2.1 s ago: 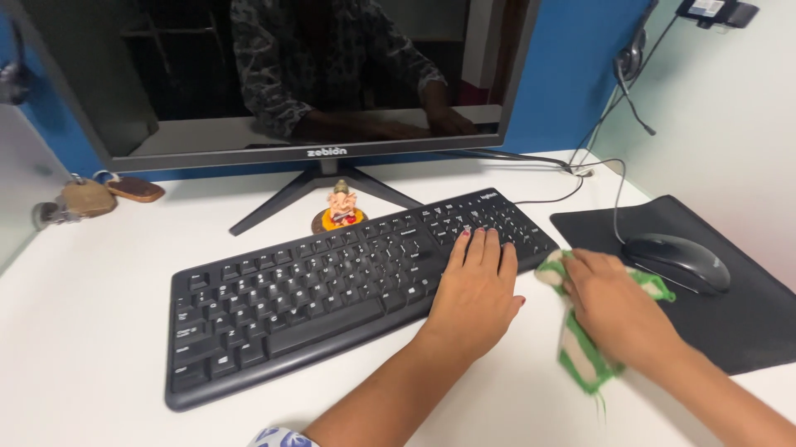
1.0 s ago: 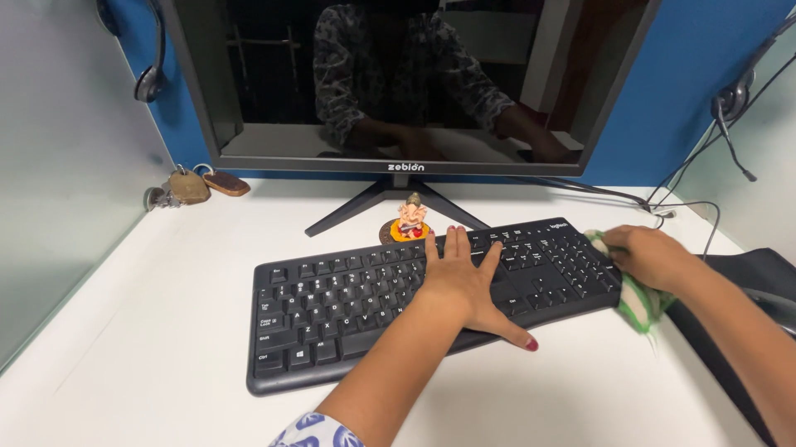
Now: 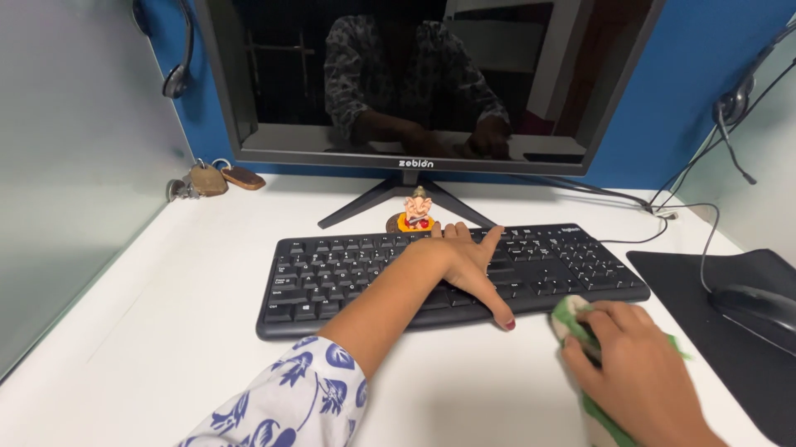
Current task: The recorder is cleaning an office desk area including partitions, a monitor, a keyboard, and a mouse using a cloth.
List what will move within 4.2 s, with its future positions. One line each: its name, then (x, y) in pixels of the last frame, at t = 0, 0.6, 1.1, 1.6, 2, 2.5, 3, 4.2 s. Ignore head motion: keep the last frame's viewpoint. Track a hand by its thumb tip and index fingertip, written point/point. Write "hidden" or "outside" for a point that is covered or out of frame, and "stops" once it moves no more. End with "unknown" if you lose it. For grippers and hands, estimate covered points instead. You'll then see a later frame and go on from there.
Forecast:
green and beige striped cloth: (599, 366) (578, 331) (569, 316) (604, 325) (493, 328) (507, 307) (449, 369) (507, 404)
black Logitech keyboard: (450, 276) (460, 255) (461, 237) (459, 219) (465, 221) (471, 224) (470, 232) (463, 240)
left hand: (499, 331)/(492, 225) (511, 298)/(495, 226) (501, 262)/(497, 258) (508, 232)/(500, 219) (508, 232)/(502, 221) (513, 236)/(507, 226) (505, 244)/(501, 245) (457, 333)/(461, 279)
right hand: (569, 347)/(587, 319) (543, 297)/(541, 264) (551, 289)/(555, 247) (583, 282)/(597, 271) (482, 287)/(475, 273) (485, 261)/(505, 254) (401, 318)/(400, 304) (476, 362)/(468, 315)

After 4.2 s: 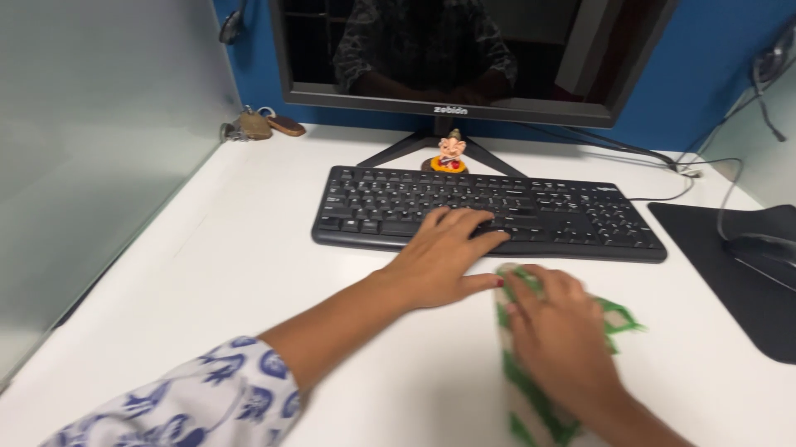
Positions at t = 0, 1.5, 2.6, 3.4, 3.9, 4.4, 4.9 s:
green and beige striped cloth: (541, 348) (374, 248) (462, 209) (518, 226) (617, 229) (576, 223) (617, 239)
left hand: (496, 284)/(501, 237) (328, 161)/(330, 165) (420, 190)/(409, 160) (480, 197)/(471, 172) (521, 201)/(500, 185) (527, 201)/(503, 184) (548, 211)/(525, 183)
right hand: (513, 310)/(506, 270) (340, 212)/(340, 206) (445, 176)/(438, 160) (497, 188)/(477, 170) (612, 195)/(600, 185) (566, 195)/(551, 181) (622, 200)/(630, 207)

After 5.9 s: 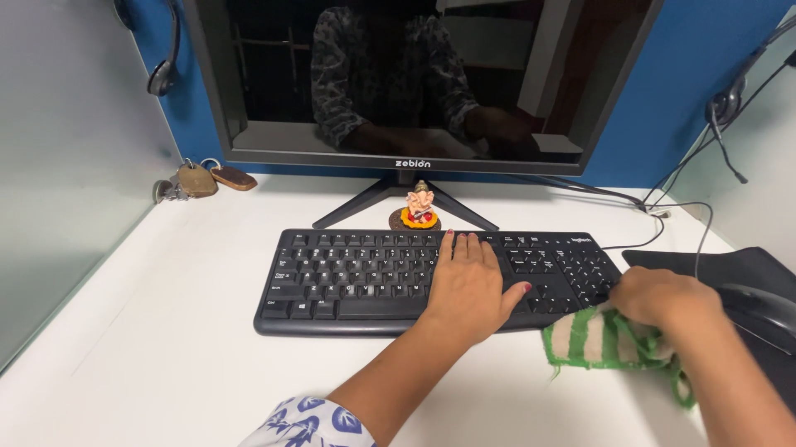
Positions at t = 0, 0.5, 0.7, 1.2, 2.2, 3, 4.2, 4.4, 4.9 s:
green and beige striped cloth: (616, 341) (535, 359) (516, 362) (500, 359) (420, 352) (331, 402) (494, 408) (528, 415) outside
left hand: (525, 287)/(479, 242) (487, 293)/(455, 248) (472, 296)/(445, 251) (466, 293)/(451, 254) (290, 299)/(261, 238) (300, 276)/(302, 259) (408, 344)/(438, 313) (406, 355)/(435, 325) (550, 411)/(585, 362)
right hand: (619, 295)/(628, 305) (541, 320)/(556, 287) (509, 323)/(502, 276) (490, 324)/(479, 277) (407, 311)/(400, 262) (282, 384)/(283, 372) (463, 372)/(440, 345) (489, 357)/(479, 346) (575, 428)/(569, 393)

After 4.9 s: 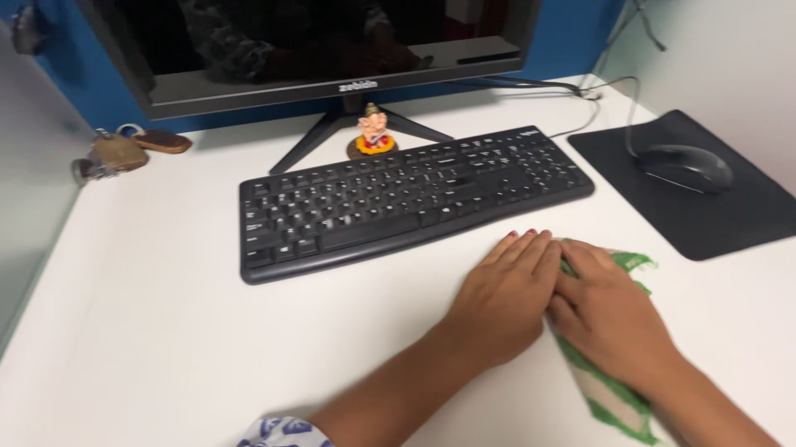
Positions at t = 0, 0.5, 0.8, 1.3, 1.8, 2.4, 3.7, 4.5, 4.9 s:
green and beige striped cloth: (597, 341) (787, 359) outside outside (728, 400) (610, 425) outside outside outside
left hand: (528, 292)/(553, 242) (639, 320)/(621, 277) (652, 321)/(634, 279) (672, 343)/(659, 300) (633, 387)/(634, 345) (479, 416)/(501, 370) outside outside outside
right hand: (549, 302)/(541, 275) (749, 317)/(709, 270) outside outside/(779, 250) (681, 391)/(658, 348) (574, 417)/(547, 374) outside outside outside

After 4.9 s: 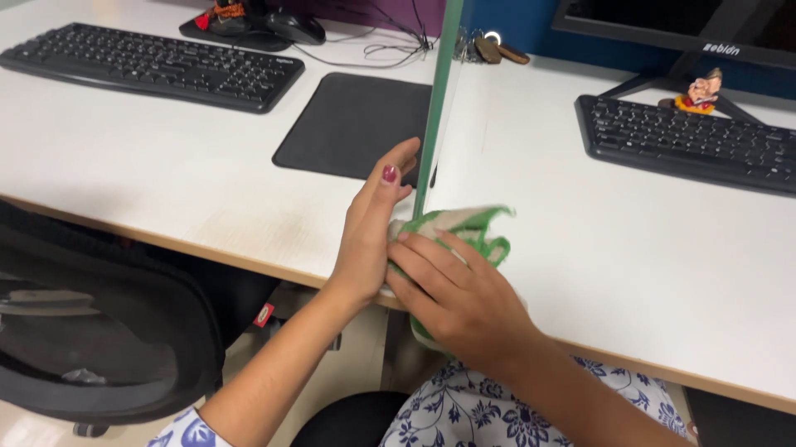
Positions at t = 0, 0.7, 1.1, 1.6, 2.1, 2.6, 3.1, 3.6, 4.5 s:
green and beige striped cloth: (450, 255) (480, 128) (491, 29) outside outside outside outside outside (470, 50)
left hand: (389, 168)/(418, 144) (381, 50)/(431, 6) outside outside outside outside outside outside outside
right hand: (413, 296)/(390, 267) (439, 176)/(421, 151) outside outside outside outside outside outside (484, 6)/outside

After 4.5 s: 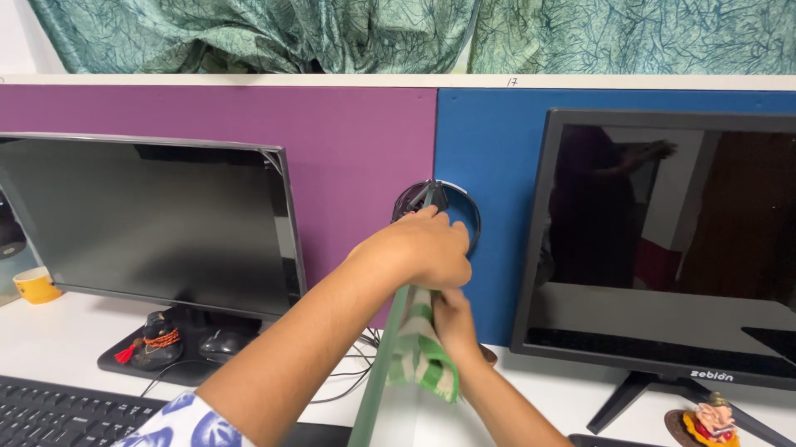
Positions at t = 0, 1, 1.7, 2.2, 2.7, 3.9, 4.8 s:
green and beige striped cloth: (428, 348) (407, 375) (393, 441) (402, 429) (407, 396) outside outside
left hand: (449, 268)/(446, 251) (397, 285)/(393, 285) (387, 325)/(375, 300) (351, 419)/(339, 368) (338, 429)/(313, 443) (301, 416)/outside outside
right hand: (438, 296)/(423, 288) (407, 302)/(405, 258) (403, 372)/(397, 294) (407, 366)/(407, 279) (418, 342)/(416, 257) outside outside

